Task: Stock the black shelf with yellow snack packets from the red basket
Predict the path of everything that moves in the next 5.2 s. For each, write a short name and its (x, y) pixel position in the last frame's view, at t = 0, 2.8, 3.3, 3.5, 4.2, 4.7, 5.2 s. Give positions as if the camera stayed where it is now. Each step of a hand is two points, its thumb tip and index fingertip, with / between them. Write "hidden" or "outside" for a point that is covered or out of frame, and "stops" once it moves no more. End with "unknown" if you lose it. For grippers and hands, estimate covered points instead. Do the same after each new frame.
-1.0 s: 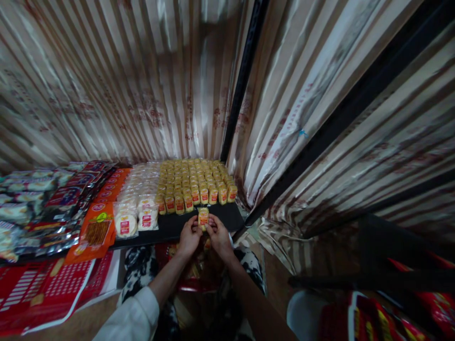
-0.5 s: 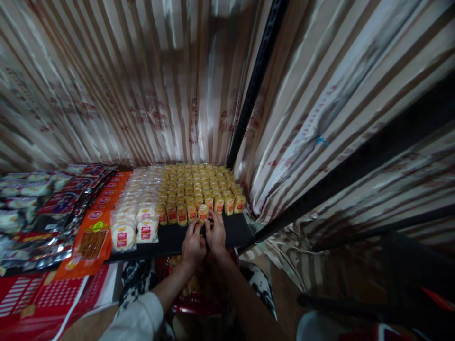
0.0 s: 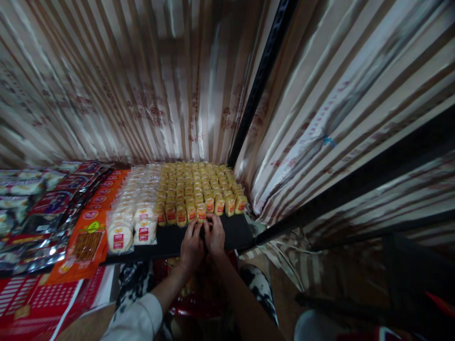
yellow snack packet: hidden hidden (208, 272) (208, 275) (204, 268) (208, 263) (216, 221)
left hand: (197, 238)/(202, 224) (190, 285)/(197, 275) (199, 292)/(199, 270) (204, 296)/(201, 271) (197, 277)/(201, 271) (203, 255)/(202, 264) (210, 236)/(210, 225)
right hand: (207, 221)/(205, 218) (201, 272)/(201, 274) (215, 266)/(211, 265) (218, 265)/(215, 258) (211, 262)/(212, 258) (216, 266)/(209, 246) (217, 226)/(220, 217)

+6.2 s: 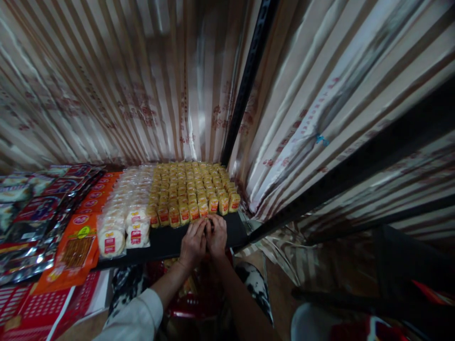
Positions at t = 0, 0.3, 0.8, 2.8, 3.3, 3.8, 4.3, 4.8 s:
yellow snack packet: hidden hidden hidden hidden (199, 256) (203, 258) (208, 248) (217, 222)
left hand: (202, 234)/(209, 221) (197, 230)/(203, 216) (197, 232)/(204, 218) (198, 264)/(201, 259) (196, 282)/(198, 274) (201, 292)/(204, 287) (205, 274)/(208, 268) (215, 235)/(215, 225)

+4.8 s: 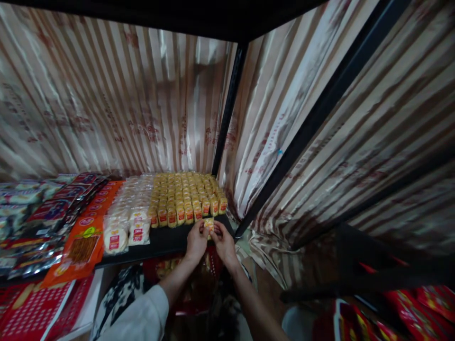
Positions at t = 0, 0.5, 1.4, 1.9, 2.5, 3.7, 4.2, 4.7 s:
yellow snack packet: (209, 226) (209, 213) stops
right hand: (211, 231)/(211, 223) (212, 217)/(213, 211) (212, 221)/(210, 212) (210, 223)/(210, 206) (210, 222)/(210, 208) unknown

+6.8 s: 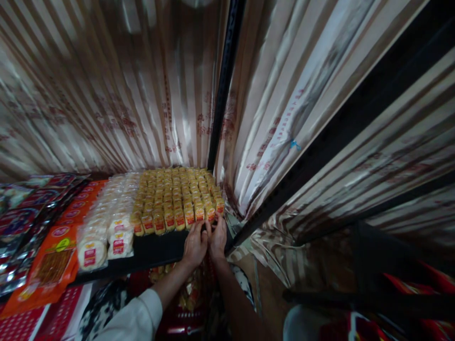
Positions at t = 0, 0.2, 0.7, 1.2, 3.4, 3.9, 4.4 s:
yellow snack packet: hidden hidden hidden hidden hidden (156, 276) (151, 266)
right hand: (209, 221)/(215, 212) (211, 222)/(214, 212) (215, 224)/(215, 213) (218, 224)/(216, 214) (168, 271)/(165, 273) (169, 291)/(167, 293) (154, 290)/(150, 282)

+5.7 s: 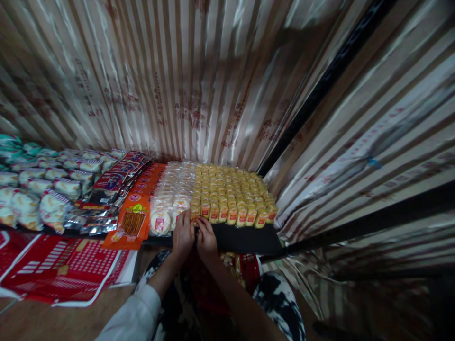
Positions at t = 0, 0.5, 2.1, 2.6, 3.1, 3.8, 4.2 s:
yellow snack packet: hidden hidden hidden hidden (205, 270) (210, 242) (205, 220)

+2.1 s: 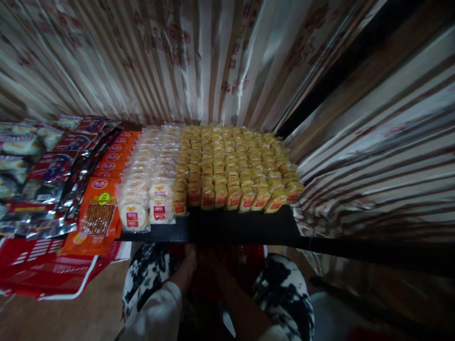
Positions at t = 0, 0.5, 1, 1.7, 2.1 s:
yellow snack packet: hidden hidden (197, 262) (198, 243) (193, 211)

